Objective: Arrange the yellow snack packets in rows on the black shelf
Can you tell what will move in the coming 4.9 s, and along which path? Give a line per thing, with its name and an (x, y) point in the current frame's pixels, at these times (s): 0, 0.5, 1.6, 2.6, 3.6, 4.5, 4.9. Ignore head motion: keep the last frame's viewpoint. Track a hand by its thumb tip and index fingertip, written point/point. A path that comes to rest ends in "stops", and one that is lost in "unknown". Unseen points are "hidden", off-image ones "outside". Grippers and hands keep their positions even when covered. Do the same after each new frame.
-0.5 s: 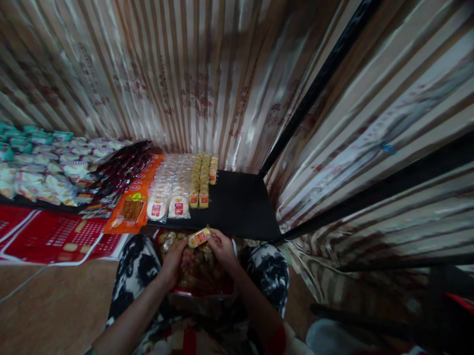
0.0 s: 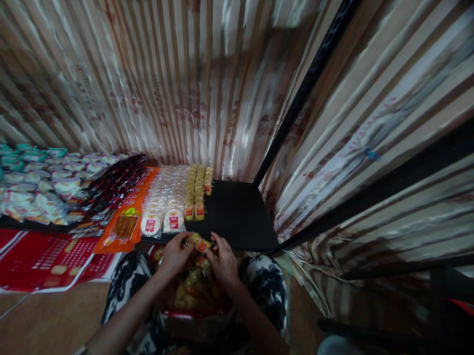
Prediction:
yellow snack packet: (200, 244) (211, 219) (209, 192) stops
left hand: (193, 242)/(193, 238) (207, 220)/(205, 209) (214, 200)/(209, 195) (206, 258)/(209, 243) unknown
right hand: (209, 250)/(210, 235) (216, 224)/(215, 220) (213, 196)/(214, 196) (210, 238)/(205, 235) (190, 270)/(187, 260) (190, 268)/(188, 262) unknown

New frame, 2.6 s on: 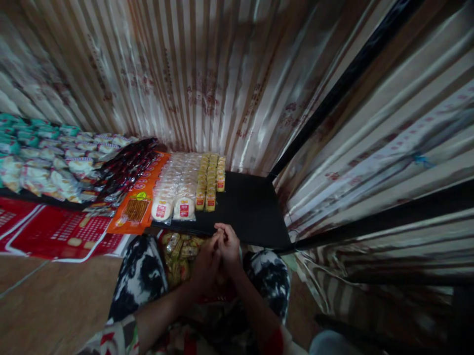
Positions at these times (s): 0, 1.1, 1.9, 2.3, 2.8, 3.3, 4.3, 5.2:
yellow snack packet: hidden (189, 251) (194, 248) (198, 255) (208, 244) (225, 224) (222, 188) (220, 189)
right hand: (221, 230)/(216, 226) (197, 257)/(194, 247) (198, 256)/(196, 250) unknown

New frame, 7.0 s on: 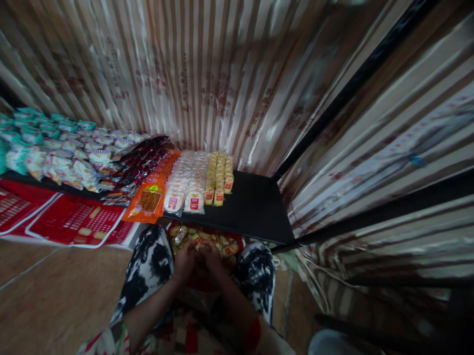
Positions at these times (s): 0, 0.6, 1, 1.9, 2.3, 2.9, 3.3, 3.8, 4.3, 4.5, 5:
yellow snack packet: (199, 246) (209, 238) (226, 222) (233, 190) (231, 188) stops
left hand: (191, 251)/(197, 243) (207, 241)/(201, 236) (218, 233)/(215, 228) (239, 203)/(232, 196) (237, 201)/(230, 195) stops
right hand: (202, 249)/(201, 245) (217, 240)/(219, 231) (226, 227)/(226, 222) (234, 195)/(234, 188) (233, 193)/(236, 185) (232, 195)/(233, 186) (233, 196)/(231, 192) (232, 196)/(231, 194) (242, 180)/(236, 177) (241, 175)/(232, 173) (243, 167)/(232, 167)

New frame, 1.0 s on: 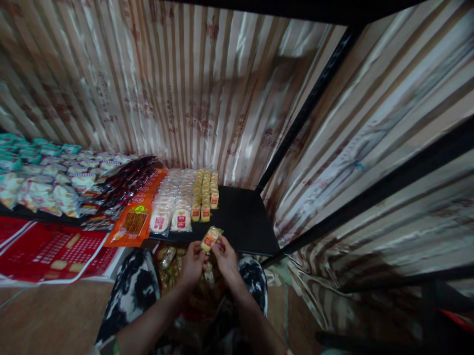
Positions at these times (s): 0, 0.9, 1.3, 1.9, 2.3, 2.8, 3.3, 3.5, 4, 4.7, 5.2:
yellow snack packet: (211, 238) (218, 205) (215, 203) stops
left hand: (204, 250)/(202, 244) (223, 217)/(217, 211) (221, 216)/(216, 210) (220, 216)/(216, 210) (220, 215)/(217, 210) (222, 217)/(216, 210) (222, 215)/(218, 210) (220, 215)/(218, 210) (221, 213)/(218, 209) (222, 215)/(219, 210) (221, 218)/(220, 211)
right hand: (212, 243)/(212, 238) (219, 210)/(219, 203) (218, 208)/(221, 199) (218, 210)/(218, 201) (218, 211)/(217, 207) (217, 211)/(216, 209) (226, 194)/(221, 192) (224, 190)/(217, 189) (226, 182)/(216, 182) (227, 181)/(219, 182) (226, 181)/(220, 181)

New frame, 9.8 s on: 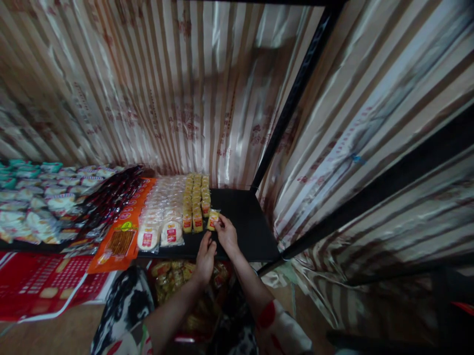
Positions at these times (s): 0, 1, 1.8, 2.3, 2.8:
left hand: (214, 242)/(211, 232) (211, 233)/(208, 223) (179, 294)/(184, 290) (174, 275)/(174, 263) (180, 273)/(181, 267)
right hand: (216, 223)/(216, 215) (210, 221)/(209, 216) (193, 278)/(188, 276) (184, 278)/(179, 268) (188, 267)/(186, 267)

